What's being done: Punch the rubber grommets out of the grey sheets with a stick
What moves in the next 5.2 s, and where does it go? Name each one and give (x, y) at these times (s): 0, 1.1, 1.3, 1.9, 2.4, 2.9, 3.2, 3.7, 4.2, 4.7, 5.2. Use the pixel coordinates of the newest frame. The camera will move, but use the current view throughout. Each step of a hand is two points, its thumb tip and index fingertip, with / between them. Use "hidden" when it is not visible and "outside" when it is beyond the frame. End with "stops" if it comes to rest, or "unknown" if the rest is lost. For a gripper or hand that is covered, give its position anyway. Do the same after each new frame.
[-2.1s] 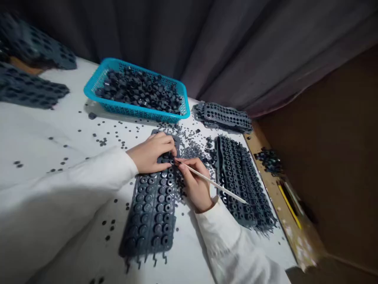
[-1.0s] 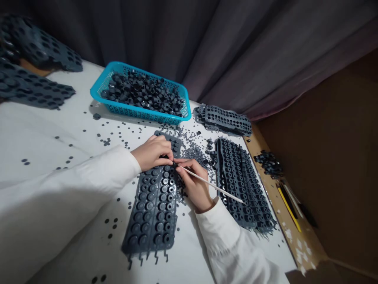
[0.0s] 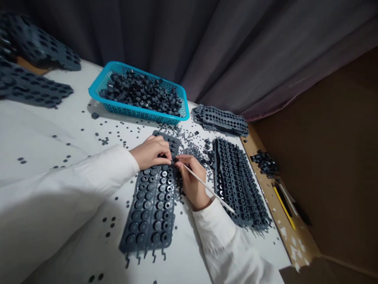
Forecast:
thin white stick: (207, 187) (213, 182) (217, 183) (208, 182) (203, 186) (201, 187) (203, 185) (204, 185) (204, 186) (208, 183) (204, 186)
right hand: (180, 163)/(177, 165) (185, 161)/(184, 163) (189, 159)/(188, 162) (178, 166)/(178, 167) (174, 169)/(174, 169) (172, 169)/(172, 169) (174, 169)/(174, 169) (174, 168)/(174, 169) (175, 168)/(174, 169) (177, 165)/(177, 166) (175, 167)/(174, 169)

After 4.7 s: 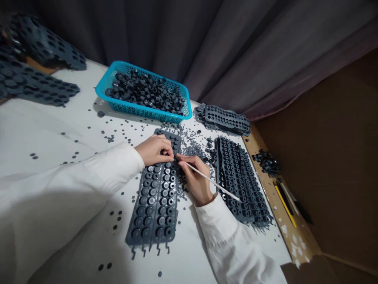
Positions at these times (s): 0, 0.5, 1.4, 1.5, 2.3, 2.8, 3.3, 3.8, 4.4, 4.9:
right hand: (180, 162)/(180, 164) (178, 164)/(177, 166) (178, 164)/(178, 164) (178, 163)/(178, 165) (178, 164)/(177, 164) (184, 161)/(182, 161) (191, 157)/(190, 158) (186, 161)/(184, 161) (179, 166)/(178, 166) (179, 165)/(178, 165)

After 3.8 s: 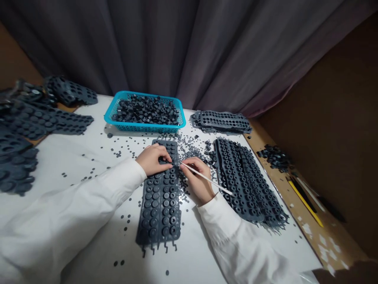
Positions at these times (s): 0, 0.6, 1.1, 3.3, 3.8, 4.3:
thin white stick: (206, 178) (202, 182) (202, 180) (208, 176) (208, 186) (209, 277)
right hand: (182, 165)/(181, 165) (177, 170)/(176, 170) (177, 169)/(177, 170) (185, 164)/(184, 166) (176, 188)/(174, 183) (175, 264)/(169, 258)

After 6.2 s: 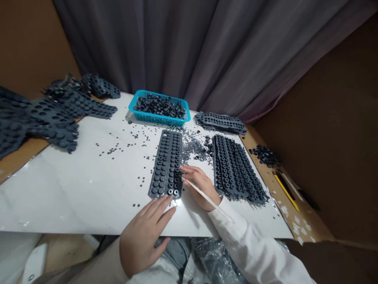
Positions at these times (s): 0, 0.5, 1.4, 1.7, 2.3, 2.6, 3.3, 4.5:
thin white stick: (207, 198) (200, 210) (202, 209) (203, 192) (205, 187) (200, 187) (199, 181) (196, 175)
right hand: (185, 182)/(182, 179) (176, 189)/(174, 186) (178, 182)/(175, 181) (179, 181)/(178, 178) (182, 171)/(180, 168) (177, 178)/(175, 175) (177, 173)/(176, 170) (179, 160)/(176, 159)

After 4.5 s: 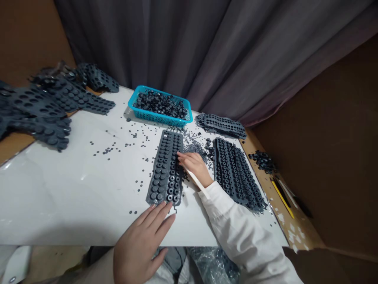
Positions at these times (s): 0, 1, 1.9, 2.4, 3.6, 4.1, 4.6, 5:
thin white stick: (197, 181) (199, 166) (198, 164) (195, 161) (205, 140) (206, 152) (205, 156) (200, 159)
left hand: (160, 237)/(176, 215) (160, 237)/(176, 216) (161, 237)/(176, 216) (160, 238)/(176, 216) (164, 243)/(174, 208) (171, 223)/(175, 212) (169, 218)/(175, 213) (169, 221)/(174, 213)
right hand: (180, 163)/(177, 162) (180, 158)/(177, 157) (179, 156)/(176, 155) (183, 147)/(181, 147) (188, 142)/(188, 144) (187, 148)/(186, 149) (186, 151)/(184, 152) (190, 144)/(186, 143)

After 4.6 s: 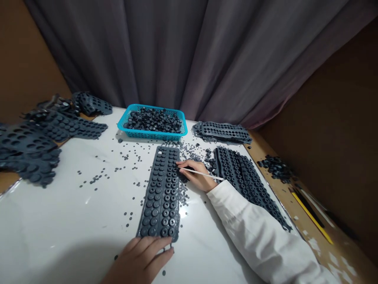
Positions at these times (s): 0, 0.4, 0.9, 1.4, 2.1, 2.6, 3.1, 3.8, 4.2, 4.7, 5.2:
thin white stick: (203, 174) (199, 177) (213, 176) (207, 183) (206, 192) (216, 169) (210, 166) (194, 180) (193, 184) (191, 191) (193, 181)
grey rubber grommet sheet: (162, 191) (162, 191) (162, 191) (162, 191) (166, 183) (169, 167) (174, 187) (169, 184) stops
left hand: (163, 262)/(172, 252) (165, 266)/(172, 252) (167, 174)/(169, 172) (173, 170)/(178, 167) (169, 153)/(170, 155) (160, 143)/(158, 142) (165, 174)/(165, 172) (161, 174)/(161, 174) stops
right hand: (181, 170)/(179, 171) (185, 161)/(181, 160) (188, 163)/(187, 166) (185, 170)/(185, 172) (180, 186)/(178, 186) (189, 169)/(190, 171) (186, 173)/(189, 175) (169, 175)/(170, 175) (168, 177)/(168, 176) (169, 177)/(166, 178) (170, 175)/(169, 174)

